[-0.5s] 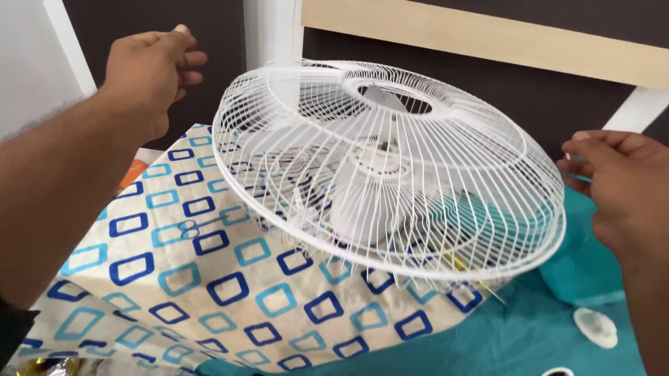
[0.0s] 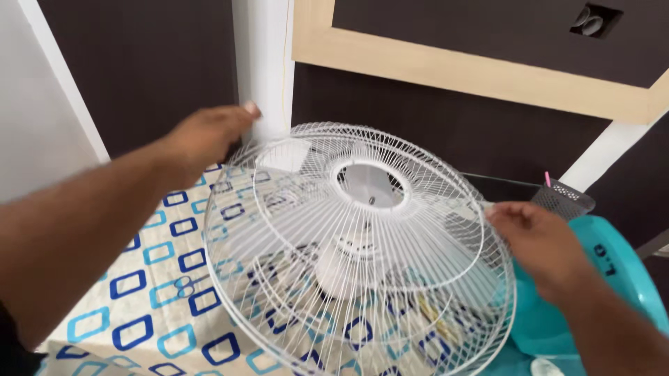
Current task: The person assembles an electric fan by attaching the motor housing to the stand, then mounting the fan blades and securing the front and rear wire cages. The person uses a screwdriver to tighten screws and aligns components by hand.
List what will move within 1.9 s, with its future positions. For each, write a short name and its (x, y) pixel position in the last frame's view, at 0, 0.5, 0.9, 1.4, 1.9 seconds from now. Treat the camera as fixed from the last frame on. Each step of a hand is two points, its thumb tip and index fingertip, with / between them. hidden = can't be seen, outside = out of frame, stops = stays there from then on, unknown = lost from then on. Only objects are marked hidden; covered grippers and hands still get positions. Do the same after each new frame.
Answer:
white wire front fan cage: (361, 240) (360, 230) (351, 227) (378, 227) (378, 227)
left hand: (257, 111)/(261, 119) (276, 130)/(257, 114) (226, 107)/(203, 122) (182, 148)/(168, 176) (121, 161)/(114, 181)
right hand: (493, 212)/(488, 213) (500, 210)/(506, 212) (510, 179)/(494, 195) (507, 169)/(501, 190) (594, 87)/(572, 103)

